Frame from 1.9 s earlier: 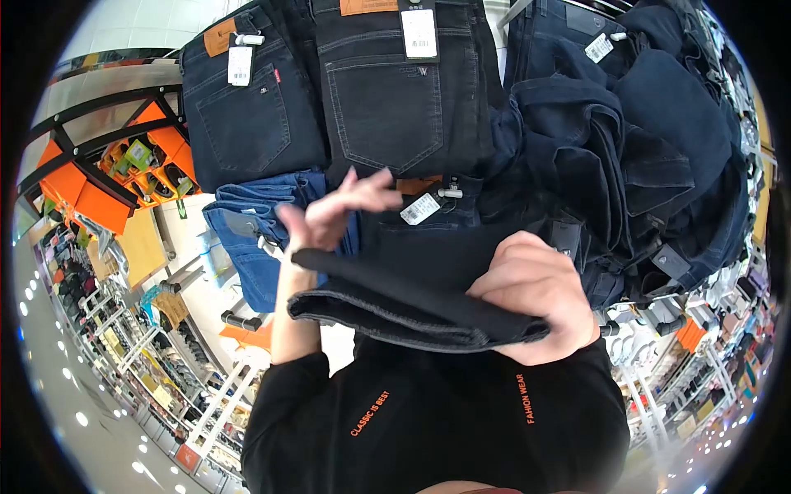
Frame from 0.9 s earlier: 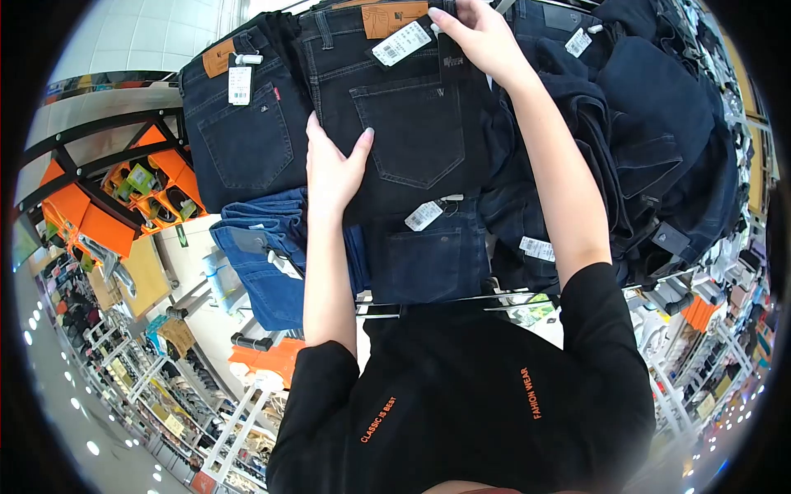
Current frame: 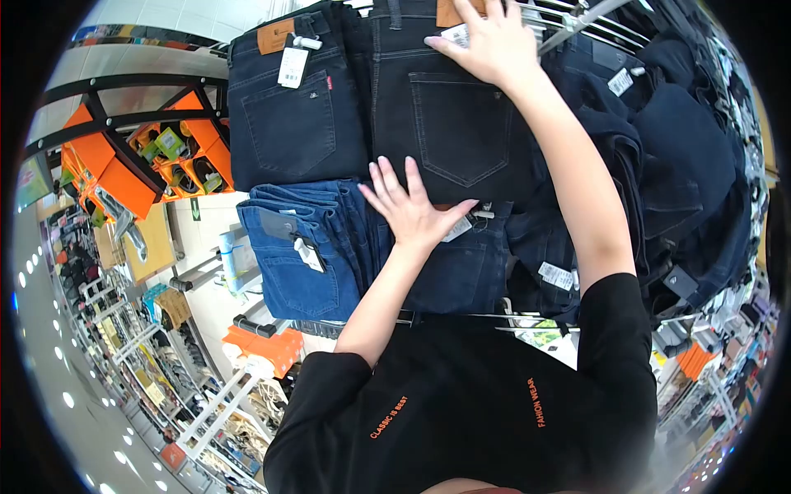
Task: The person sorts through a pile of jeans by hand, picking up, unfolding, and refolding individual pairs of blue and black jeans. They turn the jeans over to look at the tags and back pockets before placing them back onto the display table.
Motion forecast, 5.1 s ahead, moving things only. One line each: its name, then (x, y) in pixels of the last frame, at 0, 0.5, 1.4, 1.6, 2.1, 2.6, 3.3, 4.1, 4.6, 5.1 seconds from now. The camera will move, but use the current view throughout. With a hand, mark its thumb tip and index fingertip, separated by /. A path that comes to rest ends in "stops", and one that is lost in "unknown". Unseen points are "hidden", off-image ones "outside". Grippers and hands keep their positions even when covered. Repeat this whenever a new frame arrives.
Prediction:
folded black jeans with brown patch: (451, 105) (444, 86) (453, 100) stops
loosely folded dark blue jeans: (686, 161) (686, 161) (686, 161) (686, 161) (686, 161) (686, 161) (686, 161) (686, 161) (703, 189) (683, 242)
left hand: (467, 200)/(402, 156) (466, 175)/(398, 124) (422, 323)/(410, 316) (414, 320)/(409, 315) (414, 314)/(407, 311) (428, 303)/(412, 301) (430, 294)/(418, 292) (457, 322)/(430, 318) (528, 332)/(513, 336) (517, 341)/(504, 336)
right hand: (439, 38)/outside (420, 21)/outside (459, 319)/(471, 313) (458, 318)/(469, 316) (462, 324)/(469, 326) (454, 297)/(466, 298) (457, 262)/(470, 280) (514, 332)/(523, 328) (692, 289)/(697, 284) (699, 276)/(719, 268)

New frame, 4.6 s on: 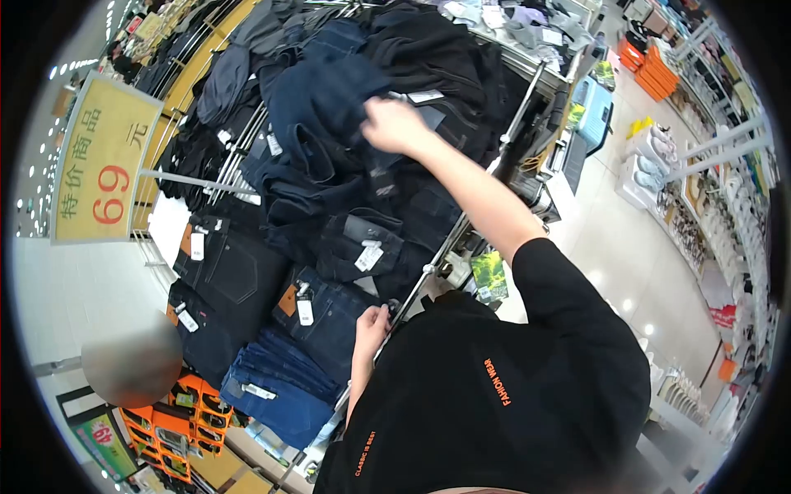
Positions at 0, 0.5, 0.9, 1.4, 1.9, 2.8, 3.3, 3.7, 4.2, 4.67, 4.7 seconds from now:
dark navy jeans with grey patch and white tag: (361, 247) (361, 247) (361, 247) (354, 240) (294, 333) (260, 392) (294, 404) (321, 394) (314, 348) (302, 346) (293, 344)
loosely folded dark blue jeans: (331, 93) (298, 143) stops
left hand: (388, 305)/(388, 318) (392, 318)/(387, 325) (402, 315)/(394, 310) (403, 331)/(396, 317) (301, 381)/(318, 363) (241, 397)/(246, 379) (248, 394)/(246, 379) (266, 384)/(260, 373) (270, 367)/(263, 359) (299, 386)/(290, 388) (301, 386)/(292, 388)
right hand: (368, 127)/(379, 113) (415, 93)/(419, 61) (415, 72)/(419, 56) (344, 236)/(334, 226) (291, 333)/(285, 324) (280, 402)/(271, 378) (332, 408)/(310, 393) (339, 411)/(326, 396) (317, 330)/(316, 314) (298, 330)/(292, 333) (292, 333)/(284, 337)

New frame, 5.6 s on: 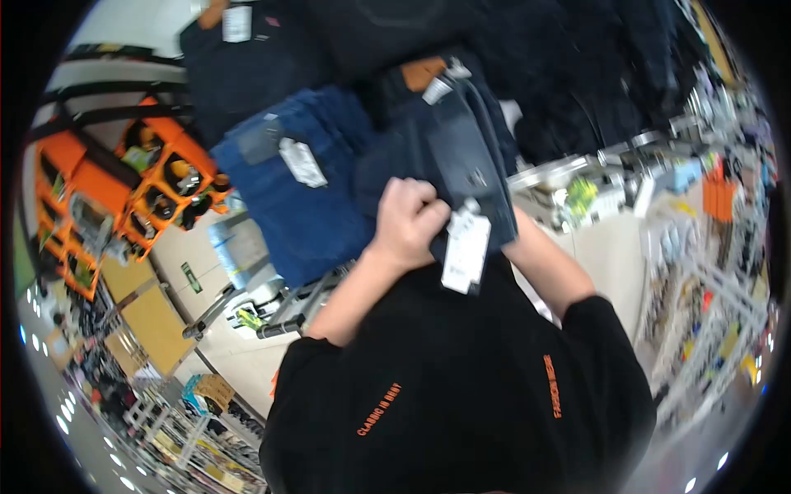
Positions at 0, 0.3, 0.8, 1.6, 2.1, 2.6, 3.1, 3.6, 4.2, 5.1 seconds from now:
dark navy jeans with grey patch and white tag: (439, 167) (449, 167) (438, 143) (433, 155) (446, 135) (436, 126) (406, 155) (421, 178) (428, 179) (464, 139)
left hand: (450, 227)/(441, 213) (459, 228)/(459, 181) (440, 184)/(399, 133) (444, 169)/(421, 135) (439, 183)/(410, 144) (436, 178)/(448, 128) (422, 210)/(427, 163) (427, 229)/(444, 189) (432, 231)/(449, 187) (463, 180)/(463, 121)
right hand: (467, 154)/(442, 144) (474, 163)/(447, 151) (432, 124)/(413, 129) (436, 164)/(430, 151) (468, 121)/(439, 124) (438, 180)/(512, 84) (445, 172)/(447, 136) (314, 151)/(328, 121) (359, 127)/(376, 106) (463, 72)/(462, 64)

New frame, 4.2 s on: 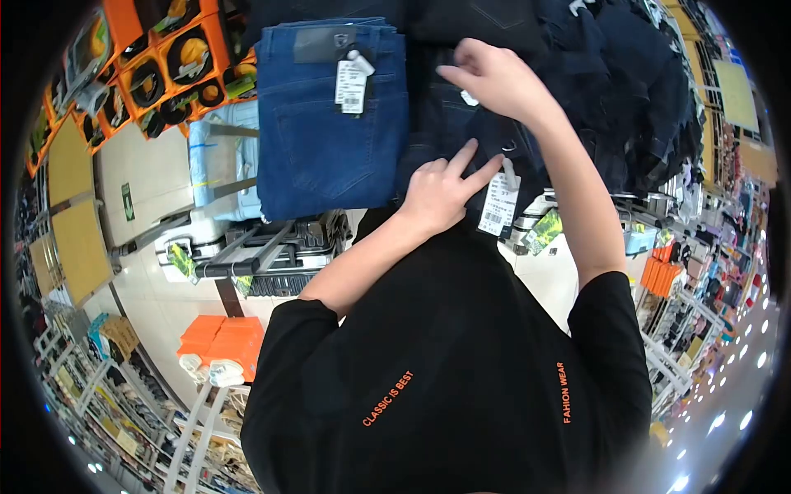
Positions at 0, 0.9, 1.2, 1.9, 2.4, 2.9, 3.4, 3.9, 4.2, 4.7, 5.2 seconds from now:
dark navy jeans with grey patch and white tag: (476, 148) (503, 132) (503, 133) (486, 134) (480, 134) (488, 129) (503, 133) (539, 129) (569, 74) outside outside
loosely folded dark blue jeans: (643, 74) (643, 74) (643, 74) (643, 74) (643, 74) (643, 74) (643, 74) (643, 74) (643, 74) (643, 74) (631, 87)
left hand: (454, 199)/(498, 160) (490, 166)/(510, 117) (492, 172)/(514, 124) (495, 160)/(519, 123) (493, 157)/(513, 125) (475, 175)/(506, 138) (474, 154)/(464, 124) (537, 166)/(529, 135) (569, 93)/(548, 53) (634, 3)/outside (594, 8)/outside
right hand: (447, 73)/(464, 65) (513, 81)/(512, 75) (526, 98)/(521, 94) (528, 119)/(514, 107) (516, 111)/(504, 108) (527, 128)/(521, 118) (541, 179)/(577, 144) (534, 181)/(555, 139) (608, 152)/(615, 132) (622, 136)/(625, 130) (601, 139)/(606, 135)

